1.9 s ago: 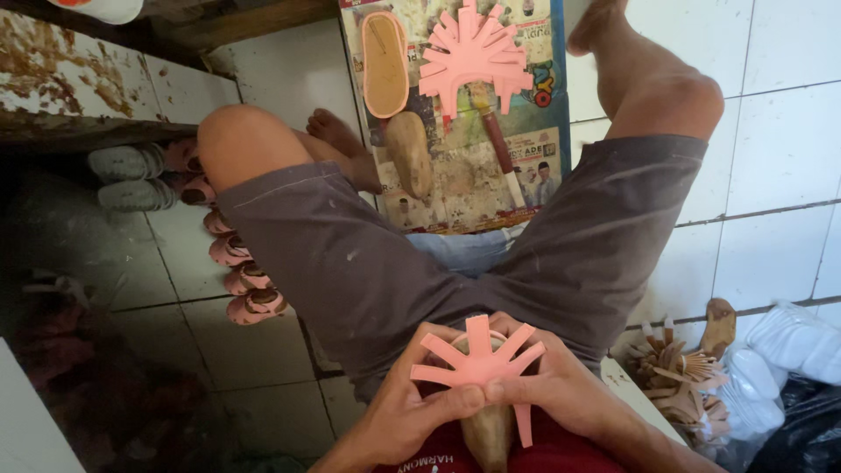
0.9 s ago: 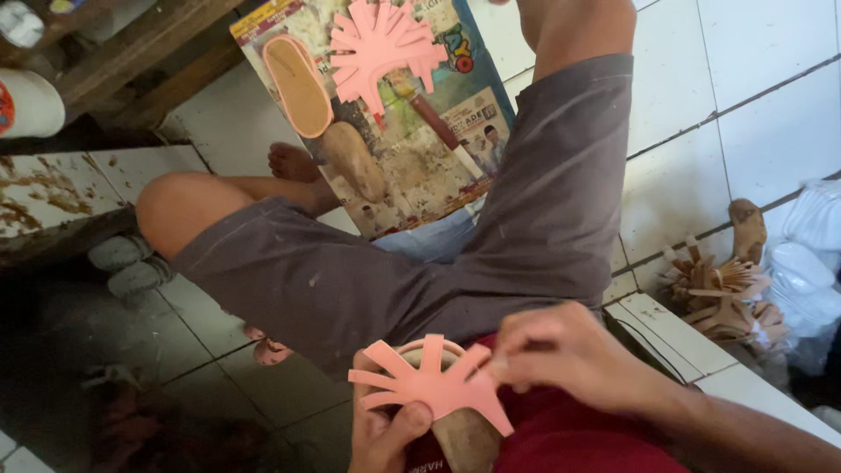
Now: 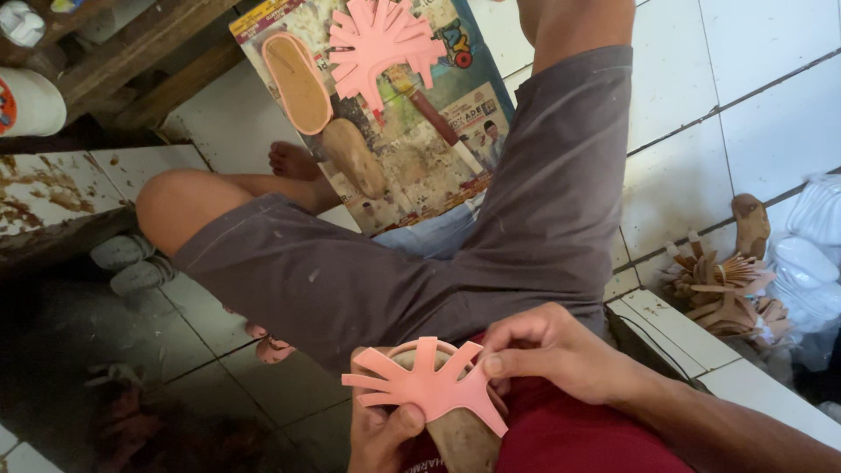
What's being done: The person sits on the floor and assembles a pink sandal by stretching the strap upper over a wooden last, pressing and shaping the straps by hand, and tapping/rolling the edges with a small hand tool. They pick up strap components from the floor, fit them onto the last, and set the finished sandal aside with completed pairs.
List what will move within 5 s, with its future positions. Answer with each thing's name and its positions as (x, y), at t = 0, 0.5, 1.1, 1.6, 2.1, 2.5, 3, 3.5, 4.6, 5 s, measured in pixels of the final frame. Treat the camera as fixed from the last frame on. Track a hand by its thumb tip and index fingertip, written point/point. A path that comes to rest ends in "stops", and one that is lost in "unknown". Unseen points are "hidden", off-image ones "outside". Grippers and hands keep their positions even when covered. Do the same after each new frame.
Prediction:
wooden last with pink sandal upper: (438, 397) (432, 410) (431, 434) (457, 407) (499, 385) (445, 340) (485, 383) (505, 409) (456, 414) (474, 415)
left hand: (411, 410)/(399, 351) (403, 429)/(426, 356) (409, 428)/(413, 361) (432, 419)/(441, 351) (441, 379)/(449, 377) (402, 334)/(424, 314) (436, 366)/(447, 370) (449, 397)/(465, 376) (459, 403)/(447, 359) (474, 416)/(456, 369)
right hand: (491, 363)/(484, 372) (474, 378)/(468, 380) (461, 419)/(384, 348) (469, 411)/(438, 350) (528, 364)/(498, 315) (448, 336)/(436, 311) (515, 355)/(474, 328) (550, 406)/(519, 369) (461, 377)/(438, 346) (455, 345)/(473, 350)

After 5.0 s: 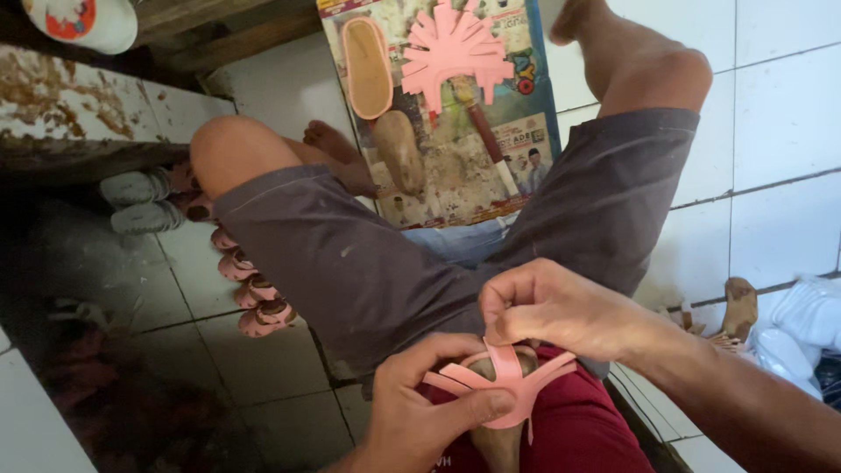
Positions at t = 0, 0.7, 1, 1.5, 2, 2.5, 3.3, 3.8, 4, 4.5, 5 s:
wooden last with pink sandal upper: (502, 401) (500, 397) (500, 403) (500, 403) (465, 397) (465, 403) (475, 406) (483, 413) (502, 439) (514, 381) (521, 416)
left hand: (504, 401)/(491, 355) (496, 405)/(484, 356) (500, 412)/(488, 362) (497, 409)/(489, 362) (439, 385)/(436, 344) (440, 395)/(434, 354) (463, 407)/(455, 355) (481, 419)/(473, 357) (503, 452)/(497, 413) (485, 396)/(473, 362) (477, 389)/(530, 307)
right hand: (493, 333)/(510, 342) (522, 357)/(513, 326) (527, 377)/(512, 345) (533, 385)/(507, 365) (498, 346)/(489, 343) (494, 352)/(493, 355) (518, 383)/(504, 357) (499, 363)/(491, 362) (518, 403)/(432, 340) (528, 376)/(507, 331) (551, 422)/(522, 364)

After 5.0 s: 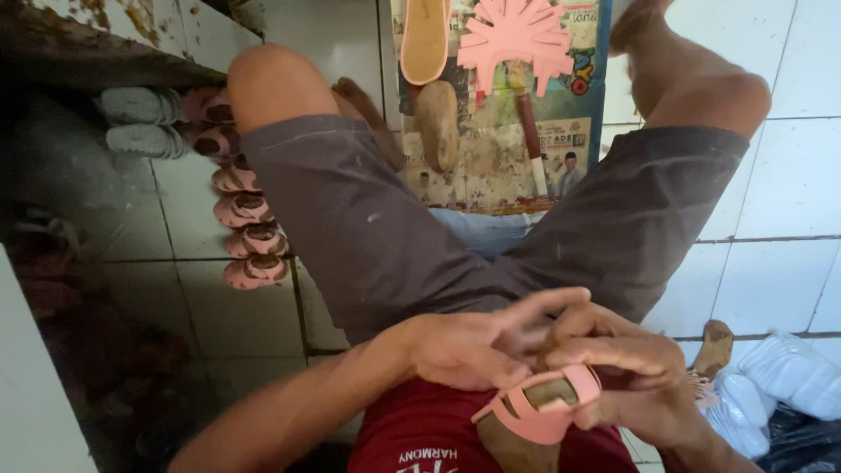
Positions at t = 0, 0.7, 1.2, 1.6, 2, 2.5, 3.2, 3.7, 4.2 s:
wooden last with pink sandal upper: (536, 414) (526, 411) (519, 382) (514, 282) (514, 153) (507, 122) (473, 141) stops
pink heel strap with buckle: hidden hidden hidden hidden (585, 269) (585, 269) (599, 262) (594, 175) (500, 219)
left hand: (521, 377)/(576, 304) (521, 373)/(521, 376) (516, 358)/(513, 341) (560, 320)/(531, 200) (571, 162)/(548, 114) (555, 138)/(539, 81) (508, 125)/(495, 104) (640, 159)/(658, 171) (520, 184)/(546, 180)
right hand: (583, 424)/(558, 361) (560, 440)/(583, 309) (556, 390)/(563, 277) (594, 269)/(616, 187) (788, 185)/(783, 179) (686, 173)/(683, 180) (720, 227)/(712, 228) (830, 277)/(833, 274) (627, 282)/(608, 262)

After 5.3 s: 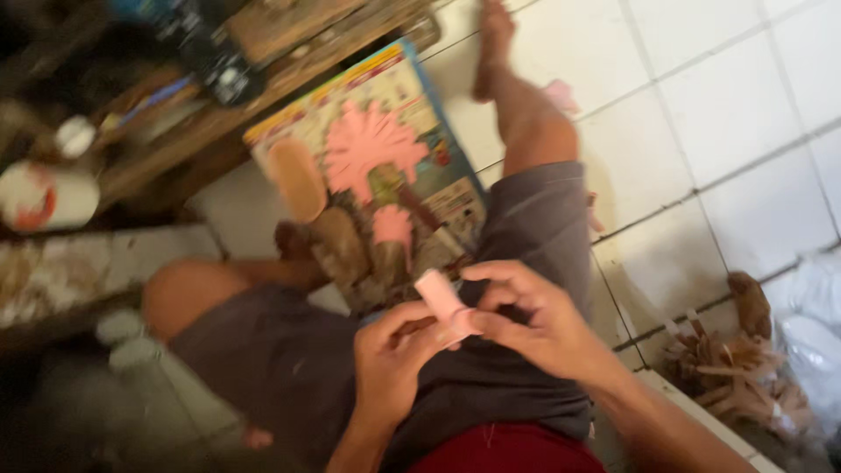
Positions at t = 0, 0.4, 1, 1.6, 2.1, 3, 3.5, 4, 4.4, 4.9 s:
pink heel strap with buckle: (447, 305) (481, 225) (578, 111) stops
pink heel strap with braided band: (584, 209) (584, 209) (584, 209) (609, 204) (599, 258) (437, 265) (480, 299) (481, 291) (476, 305) (478, 312)
pink Y-shaped heel strap: (544, 187) (544, 187) (544, 187) (546, 194) (556, 193) (615, 231) hidden hidden hidden hidden
left hand: (442, 325)/(447, 311) (469, 258)/(450, 217) (427, 237)/(419, 231) (446, 230)/(441, 226) (592, 287)/(583, 243) (421, 237)/(451, 195) (427, 305)/(449, 275) (455, 340)/(460, 297) (449, 337)/(459, 294) (451, 343)/(450, 293)
right hand: (478, 321)/(470, 275) (563, 204)/(554, 189) (584, 101)/(593, 93) (633, 147)/(626, 155) (630, 273)/(627, 255) (588, 295)/(595, 272) (596, 347)/(554, 304) (494, 337)/(507, 272) (483, 331)/(487, 267) (475, 343)/(473, 281)

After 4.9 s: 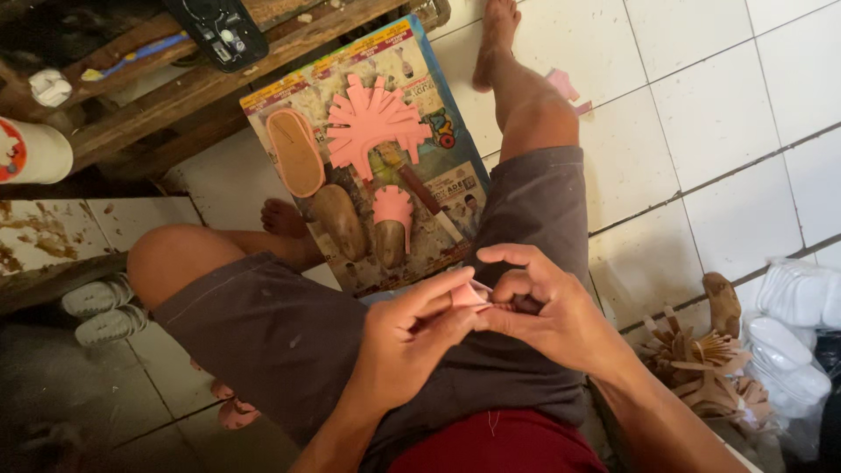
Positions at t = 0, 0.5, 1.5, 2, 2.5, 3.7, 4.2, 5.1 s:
wooden last with pink sandal upper: (392, 221) (392, 221) (350, 231) (365, 227) (380, 243) (378, 263) (375, 284) (384, 271)
pink heel strap with braided band: (470, 297) (466, 286) (492, 285) (452, 276) (431, 279) (401, 273) (408, 296) (400, 279)
left hand: (465, 316)/(466, 269) (487, 319)/(485, 277) (328, 218)/(348, 191) (347, 234)/(353, 214) (361, 257)/(363, 220) (377, 279)/(361, 242) (382, 309)/(363, 262) (373, 277)/(383, 258)
right hand: (485, 319)/(485, 259) (494, 303)/(490, 294) (522, 299)/(531, 287) (477, 308)/(480, 288) (449, 306)/(452, 291) (413, 303)/(405, 262) (409, 331)/(409, 283) (411, 302)/(409, 258)

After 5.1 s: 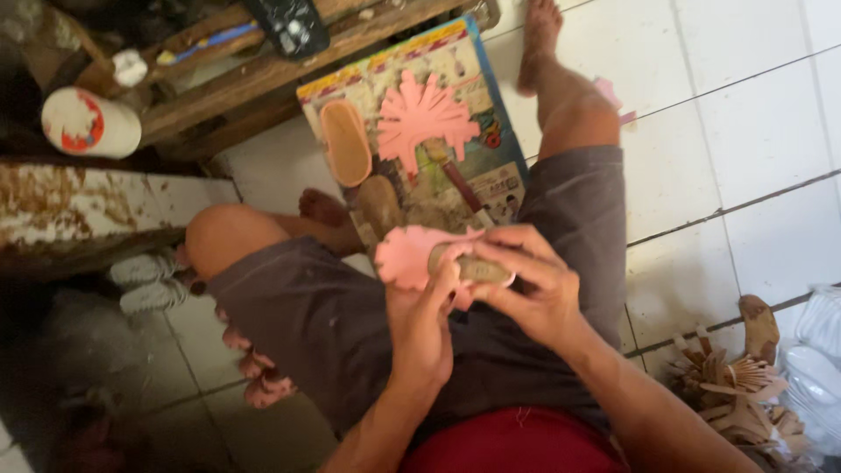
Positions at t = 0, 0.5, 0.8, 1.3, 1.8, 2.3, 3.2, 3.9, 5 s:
wooden last with pink sandal upper: (434, 263) (426, 271) (439, 259) (479, 193) (370, 209) (287, 284) (295, 283) (322, 292) (350, 263)
pink heel strap with braided band: (465, 267) (461, 286) (473, 271) (502, 221) (346, 251) (270, 275) (277, 271) (305, 306) (355, 308)
left hand: (443, 262)/(452, 244) (454, 299)/(443, 246) (463, 296)/(448, 247) (485, 245)/(467, 232) (361, 268)/(335, 266) (297, 289)/(270, 284) (298, 284)/(283, 283) (317, 328)/(290, 308) (323, 311)/(313, 309)
right hand: (475, 291)/(479, 247) (470, 321)/(477, 276) (482, 290)/(491, 248) (533, 224)/(518, 209) (422, 270)/(422, 237) (289, 285)/(277, 279) (295, 277)/(291, 266) (327, 322)/(311, 269) (343, 258)/(304, 225)

